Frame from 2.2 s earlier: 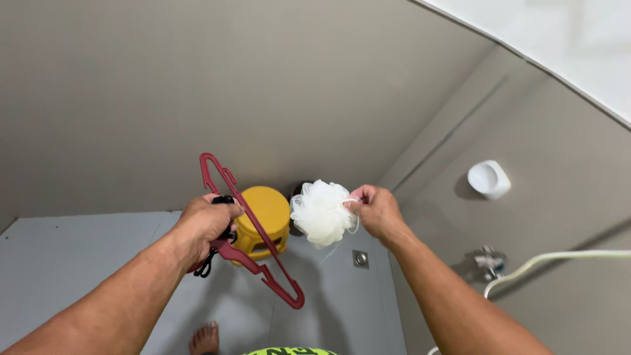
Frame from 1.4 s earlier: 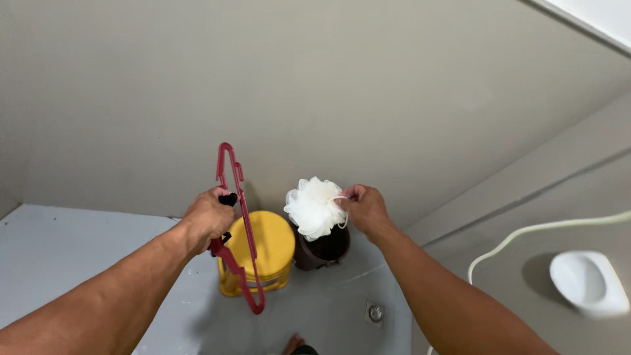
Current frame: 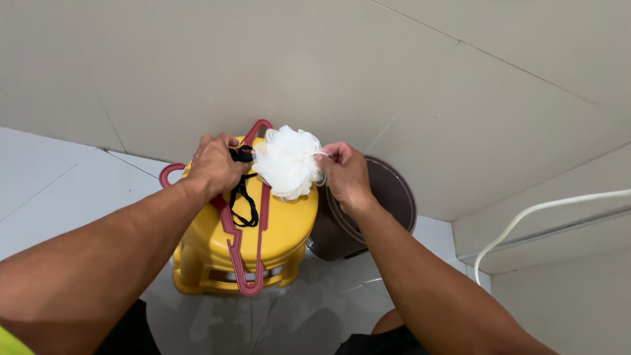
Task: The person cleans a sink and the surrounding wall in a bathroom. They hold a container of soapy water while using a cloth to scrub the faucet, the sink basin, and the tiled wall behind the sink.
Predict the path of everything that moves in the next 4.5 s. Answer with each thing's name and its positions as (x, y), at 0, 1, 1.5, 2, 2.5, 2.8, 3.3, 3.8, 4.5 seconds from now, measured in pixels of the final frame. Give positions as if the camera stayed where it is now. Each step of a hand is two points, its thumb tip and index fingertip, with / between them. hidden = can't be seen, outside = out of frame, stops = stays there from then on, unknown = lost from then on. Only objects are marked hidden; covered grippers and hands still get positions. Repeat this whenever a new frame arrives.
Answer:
red clothes hanger with black strap: (242, 209) (267, 181) (267, 181) (267, 181) (267, 181) (267, 181) hidden hidden hidden
white mesh bath pouf: (288, 162) (289, 150) (292, 151) (303, 170) (300, 260) (300, 260) hidden hidden hidden
small white piece of soap: hidden (325, 177) (325, 174) (333, 181) (430, 298) outside outside outside outside
left hand: (247, 166)/(232, 143) (291, 167)/(282, 134) (299, 167)/(292, 128) (314, 182)/(308, 150) (409, 298)/(412, 268) outside outside outside outside
right hand: (317, 155)/(319, 156) (332, 158)/(323, 164) (330, 178)/(329, 165) (337, 181)/(336, 171) (411, 270)/(412, 261) outside outside outside outside

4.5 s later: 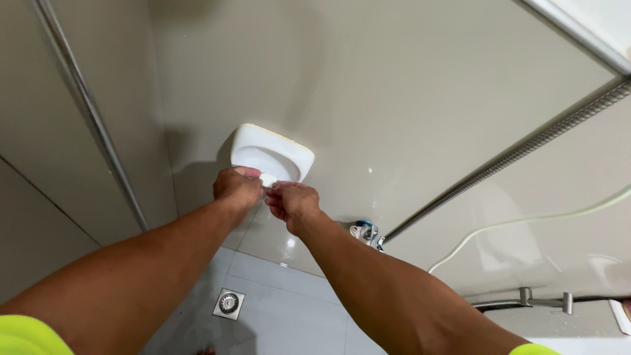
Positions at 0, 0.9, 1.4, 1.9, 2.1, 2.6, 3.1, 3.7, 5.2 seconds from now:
small white piece of soap: (267, 180) (222, 180) (222, 180) hidden hidden hidden hidden hidden hidden
metal bidet sprayer with hose: (547, 301) (547, 301) (547, 301) (547, 301) (547, 301) (547, 301) (547, 301) (547, 301) (613, 291)
left hand: (259, 185)/(258, 178) (220, 199)/(214, 192) (318, 233)/(313, 233) outside/(457, 349) outside outside (576, 350)/(569, 341) (508, 258)/(498, 249) (544, 265)/(525, 267)
right hand: (277, 186)/(277, 186) (253, 195)/(253, 197) (357, 235)/(355, 244) outside outside outside outside outside (593, 338)/(589, 339)

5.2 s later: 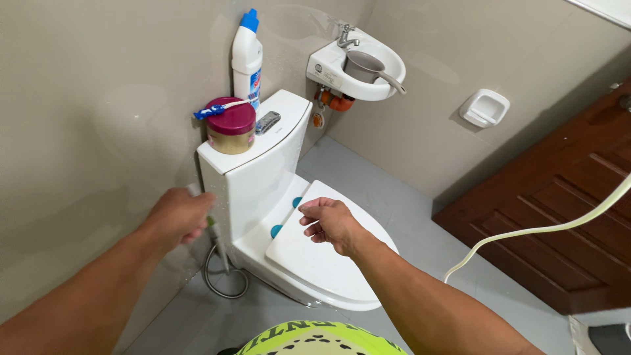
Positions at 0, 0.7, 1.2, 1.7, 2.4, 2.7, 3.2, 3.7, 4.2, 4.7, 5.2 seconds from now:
metal bidet sprayer with hose: (203, 212) (482, 178) outside outside (512, 43) outside (428, 19) (375, 18) (350, 33) (338, 47) (339, 52)
left hand: (213, 197)/(203, 218) (471, 184)/(432, 182) outside/(575, 208) (620, 146)/(578, 162) (490, 41)/(463, 65) outside/(429, 9) outside/(416, 16) (366, 3)/(365, 22) (341, 25)/(345, 40) (330, 37)/(333, 53) (332, 38)/(333, 57)
right hand: (303, 210)/(304, 211) (392, 183)/(379, 184) (540, 203)/(530, 217) (572, 201)/(553, 190) (498, 83)/(485, 84) (472, 65)/(461, 68) (427, 40)/(418, 43) (360, 36)/(353, 38) (327, 57)/(329, 62) (323, 70)/(321, 73) (323, 89)/(312, 85)

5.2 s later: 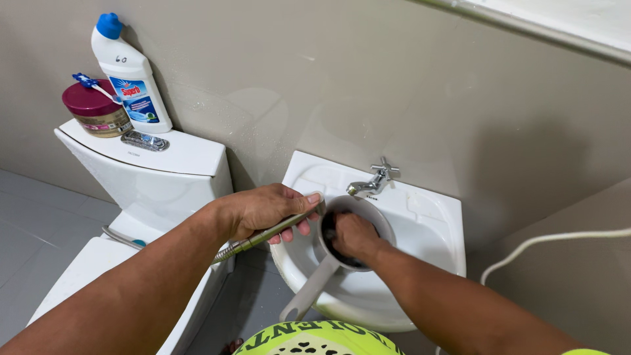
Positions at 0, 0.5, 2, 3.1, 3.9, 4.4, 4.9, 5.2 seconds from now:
metal bidet sprayer with hose: (284, 225) (313, 218) (326, 210) (301, 191) (300, 188) (299, 200) (303, 207) (310, 209)
small white cloth: hidden (364, 222) (371, 228) (410, 240) (406, 238) (405, 236) (396, 253) (404, 243)
left hand: (320, 196)/(312, 223) (350, 193)/(339, 219) (366, 189)/(351, 218) (342, 171)/(327, 201) (338, 172)/(328, 200) (336, 188)/(327, 207) (342, 185)/(322, 216) (332, 221)/(321, 224)
right hand: (334, 242)/(333, 222) (354, 209)/(352, 207) (370, 211)/(361, 203) (404, 218)/(400, 218) (401, 216)/(395, 218) (392, 210)/(395, 214) (372, 242)/(399, 237) (384, 250)/(393, 242)

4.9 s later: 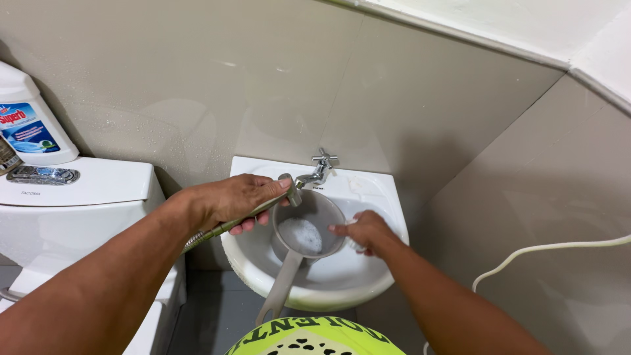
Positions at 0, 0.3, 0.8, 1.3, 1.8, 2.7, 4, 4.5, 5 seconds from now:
metal bidet sprayer with hose: (261, 207) (269, 209) (286, 209) (283, 229) (288, 209) (281, 214) (256, 222) (253, 244) (248, 254)
gray plastic water dipper: (310, 225) (322, 231) (338, 229) (341, 229) (341, 226) (322, 230) (301, 248) (312, 275) (332, 309)
small white cloth: (354, 235) (359, 224) (366, 202) (378, 199) (392, 238) (373, 246) (353, 242) (353, 245) (358, 251)
left hand: (296, 178)/(282, 213) (292, 215)/(282, 221) (307, 206)/(294, 227) (309, 202)/(302, 232) (312, 186)/(311, 209) (302, 193)/(299, 215) (280, 194)/(286, 223) (278, 211)/(282, 240) (277, 224)/(279, 248)
right hand: (331, 229)/(354, 220) (343, 234)/(349, 225) (356, 215)/(359, 202) (361, 206)/(369, 201) (369, 225)/(393, 224) (360, 274)/(365, 250) (340, 270)/(340, 243) (341, 274)/(338, 248) (349, 281)/(347, 253)

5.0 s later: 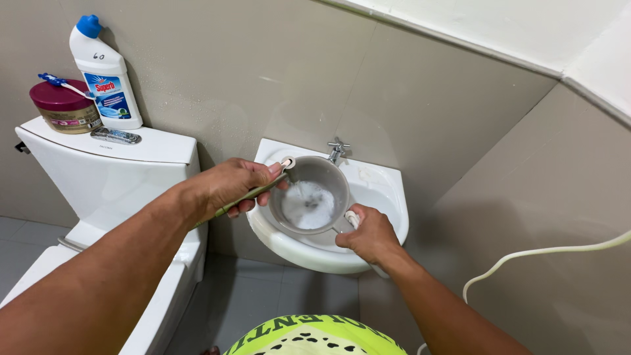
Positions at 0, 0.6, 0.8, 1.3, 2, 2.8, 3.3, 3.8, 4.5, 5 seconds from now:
metal bidet sprayer with hose: (258, 189) (214, 195) (168, 207) (23, 304) outside (30, 347) (119, 295) (151, 269) (153, 251) (157, 246)
gray plastic water dipper: (309, 195) (273, 192) (200, 204) (58, 304) (61, 326) (48, 354) stops
small white cloth: (352, 218) (326, 205) (282, 206) (178, 278) (160, 311) (173, 285) (197, 283) (235, 255) (231, 233) (233, 228)
left hand: (283, 167)/(283, 193) (234, 157)/(247, 194) (184, 164)/(208, 200) (40, 262)/(58, 295) (24, 320)/(44, 347) (50, 313)/(67, 343) (133, 275)/(142, 300) (159, 260)/(163, 285) (157, 246)/(169, 265) (158, 240)/(172, 262)
right hand: (340, 241)/(343, 221) (312, 232)/(312, 204) (269, 236)/(271, 211) (167, 307)/(171, 289) (141, 340)/(156, 312) (175, 266)/(165, 279) (215, 248)/(188, 258) (236, 232)/(229, 234) (227, 209)/(229, 216) (220, 207)/(223, 219)

